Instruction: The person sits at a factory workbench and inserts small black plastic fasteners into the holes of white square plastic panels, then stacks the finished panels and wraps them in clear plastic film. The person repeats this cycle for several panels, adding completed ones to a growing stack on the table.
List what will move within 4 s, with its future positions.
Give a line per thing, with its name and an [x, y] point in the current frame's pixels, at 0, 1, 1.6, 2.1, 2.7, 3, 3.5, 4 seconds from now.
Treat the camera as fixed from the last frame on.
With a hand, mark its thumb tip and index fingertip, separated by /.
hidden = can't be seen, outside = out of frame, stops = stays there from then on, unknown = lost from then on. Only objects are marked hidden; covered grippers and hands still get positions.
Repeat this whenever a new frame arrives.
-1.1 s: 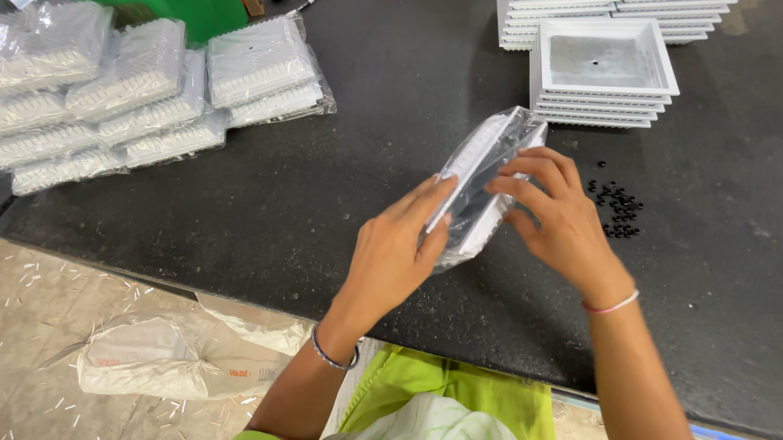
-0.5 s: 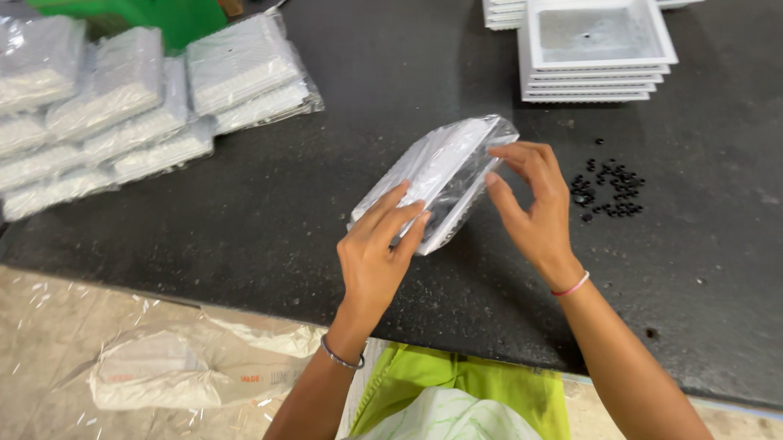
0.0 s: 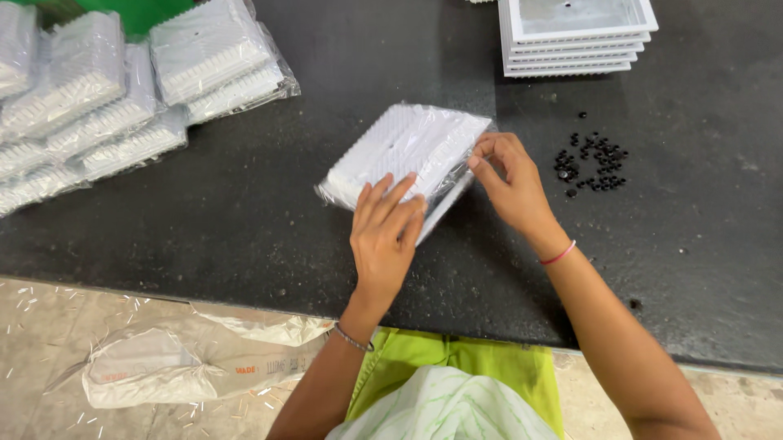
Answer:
white square ribbed plastic panel: [404, 161] [394, 145] [398, 146] [400, 146] [405, 153] [412, 156] [449, 167] [464, 156]
clear plastic bag: [409, 165] [400, 149] [420, 150] [418, 152] [430, 166] [437, 171] [466, 173] [346, 156]
left hand: [420, 210]/[420, 202] [453, 221]/[439, 190] [419, 199]/[419, 194] [433, 216]/[430, 211] [330, 111]/[327, 109] [350, 142]/[354, 135] [377, 153]/[377, 157] [269, 126]/[271, 126]
right hand: [471, 161]/[475, 157] [464, 162]/[471, 151] [538, 120]/[541, 122] [500, 172]/[493, 168] [473, 198]/[458, 189] [486, 180]/[485, 177] [511, 166]/[509, 158] [529, 152]/[522, 145]

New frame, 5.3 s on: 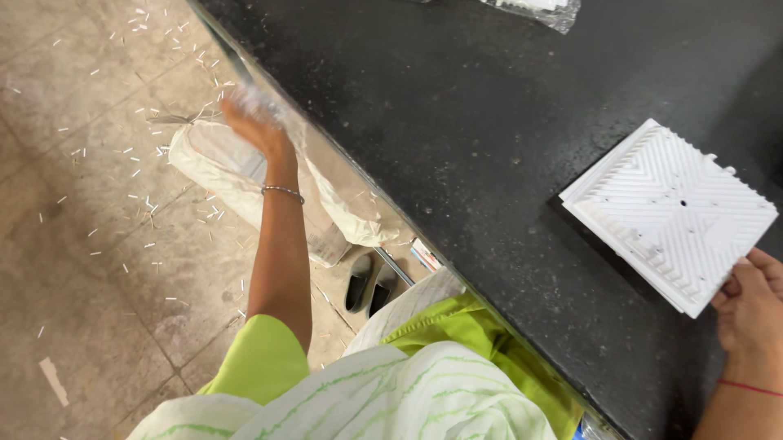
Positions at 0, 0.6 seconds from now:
white square ribbed plastic panel: [675, 213] [657, 224]
left hand: [261, 93]/[246, 79] [375, 181]/[367, 180]

